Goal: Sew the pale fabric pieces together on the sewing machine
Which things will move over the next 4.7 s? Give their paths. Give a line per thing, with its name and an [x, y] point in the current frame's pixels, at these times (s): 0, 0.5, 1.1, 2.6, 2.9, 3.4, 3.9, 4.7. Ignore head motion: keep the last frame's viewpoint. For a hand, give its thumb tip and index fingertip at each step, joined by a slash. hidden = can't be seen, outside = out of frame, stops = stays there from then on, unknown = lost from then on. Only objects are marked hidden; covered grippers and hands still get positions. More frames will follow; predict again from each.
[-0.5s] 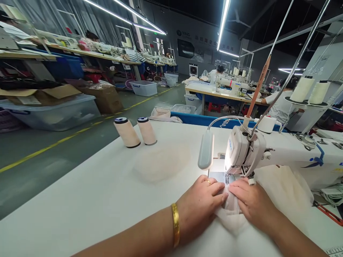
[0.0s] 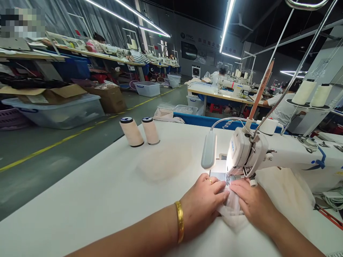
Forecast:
sheer pale fabric piece: [233, 208] [230, 208] [232, 185] [231, 199] [229, 190] [228, 198] [226, 194] [226, 194]
left hand: [218, 206]/[226, 200] [219, 200]/[226, 200] [226, 192]/[225, 195] [222, 199]/[223, 205] [221, 192]/[226, 196] [225, 208]/[228, 217] [220, 202]/[225, 206] [220, 195]/[221, 206]
right hand: [243, 196]/[227, 191] [230, 220]/[231, 208] [240, 185]/[235, 190] [233, 208]/[228, 200] [242, 191]/[234, 192] [235, 210]/[236, 217] [235, 205]/[230, 207] [237, 199]/[230, 203]

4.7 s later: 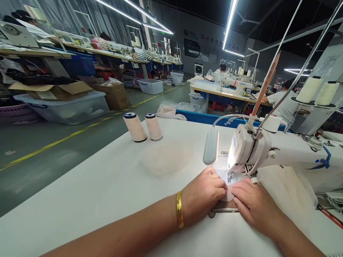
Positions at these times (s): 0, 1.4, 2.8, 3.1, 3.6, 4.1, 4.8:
sheer pale fabric piece: [227, 191] [229, 201] [229, 192] [228, 190] [228, 181] [227, 175] [216, 189]
left hand: [221, 192]/[221, 203] [224, 201]/[216, 204] [219, 201]/[227, 208] [218, 200]/[226, 209] [220, 190]/[226, 196] [222, 181]/[225, 182] unknown
right hand: [238, 196]/[231, 200] [239, 201]/[233, 207] [241, 198]/[231, 202] [240, 200]/[230, 206] [245, 195]/[230, 194] [246, 191]/[231, 180] [219, 216]/[207, 207]

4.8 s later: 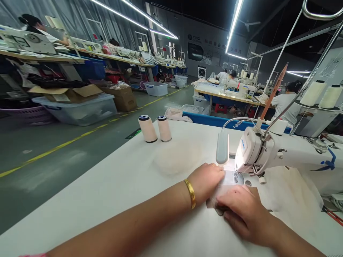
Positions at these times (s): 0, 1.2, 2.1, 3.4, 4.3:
sheer pale fabric piece: [224, 187] [230, 200] [233, 202] stops
right hand: [228, 213]/[217, 204] [230, 204]/[239, 207] [240, 193]/[244, 202] [241, 192]/[243, 200] [241, 191]/[240, 192]

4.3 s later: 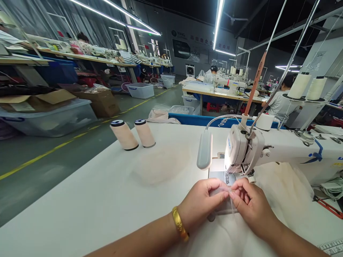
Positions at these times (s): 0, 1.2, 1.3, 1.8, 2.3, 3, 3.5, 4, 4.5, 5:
sheer pale fabric piece: [226, 207] [225, 209] [225, 210] [226, 211] [228, 211] [225, 199] [226, 199] [227, 188] [227, 195] [225, 189]
left hand: [228, 194]/[229, 199] [232, 198]/[229, 189] [233, 198]/[230, 188] [224, 195]/[221, 201] [221, 198]/[226, 204] [219, 188]/[225, 193] unknown
right hand: [232, 193]/[232, 194] [234, 194]/[236, 202] [234, 193]/[236, 202] [234, 192]/[234, 199] [234, 190]/[232, 196] [236, 187]/[228, 187] [240, 199]/[228, 199] [235, 187]/[233, 193] [237, 200]/[235, 209] [237, 196]/[230, 201]

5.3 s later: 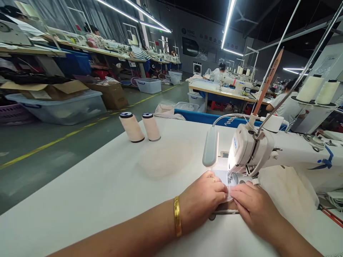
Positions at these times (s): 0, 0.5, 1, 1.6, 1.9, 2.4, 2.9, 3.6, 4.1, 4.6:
sheer pale fabric piece: [227, 188] [228, 184] [227, 179] [223, 188] [230, 194] [231, 193] [230, 190] [233, 183] [230, 191] [230, 187]
left hand: [221, 198]/[228, 203] [225, 189]/[225, 198] [225, 185]/[224, 193] [228, 203]/[218, 187] [227, 211]/[213, 200] [226, 210]/[223, 199] [225, 202]/[221, 197] [231, 190]/[228, 190] [224, 196]/[227, 202] [224, 195]/[228, 201]
right hand: [240, 198]/[231, 202] [240, 193]/[229, 195] [240, 189]/[229, 189] [240, 194]/[230, 197] [248, 194]/[235, 193] [244, 198]/[234, 201] [244, 197]/[236, 201] [237, 189]/[236, 198] [233, 203]/[237, 209] [233, 199]/[235, 206]

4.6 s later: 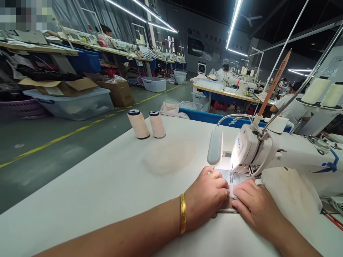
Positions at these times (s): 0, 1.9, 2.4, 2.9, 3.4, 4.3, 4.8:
sheer pale fabric piece: [232, 187] [226, 173] [198, 185] outside [162, 162] [178, 153] [178, 153]
sheer pale fabric piece: hidden hidden hidden hidden hidden [284, 189] [283, 182]
left hand: [226, 194]/[229, 200] [231, 158]/[229, 153] [196, 171]/[202, 168] [130, 233]/[161, 227] [156, 137]/[151, 145] [171, 154]/[178, 138] unknown
right hand: [235, 199]/[237, 205] [239, 190]/[232, 185] [226, 210]/[212, 202] [171, 252]/[184, 223] [184, 135]/[187, 142] [237, 199]/[237, 198] [245, 175]/[247, 175]

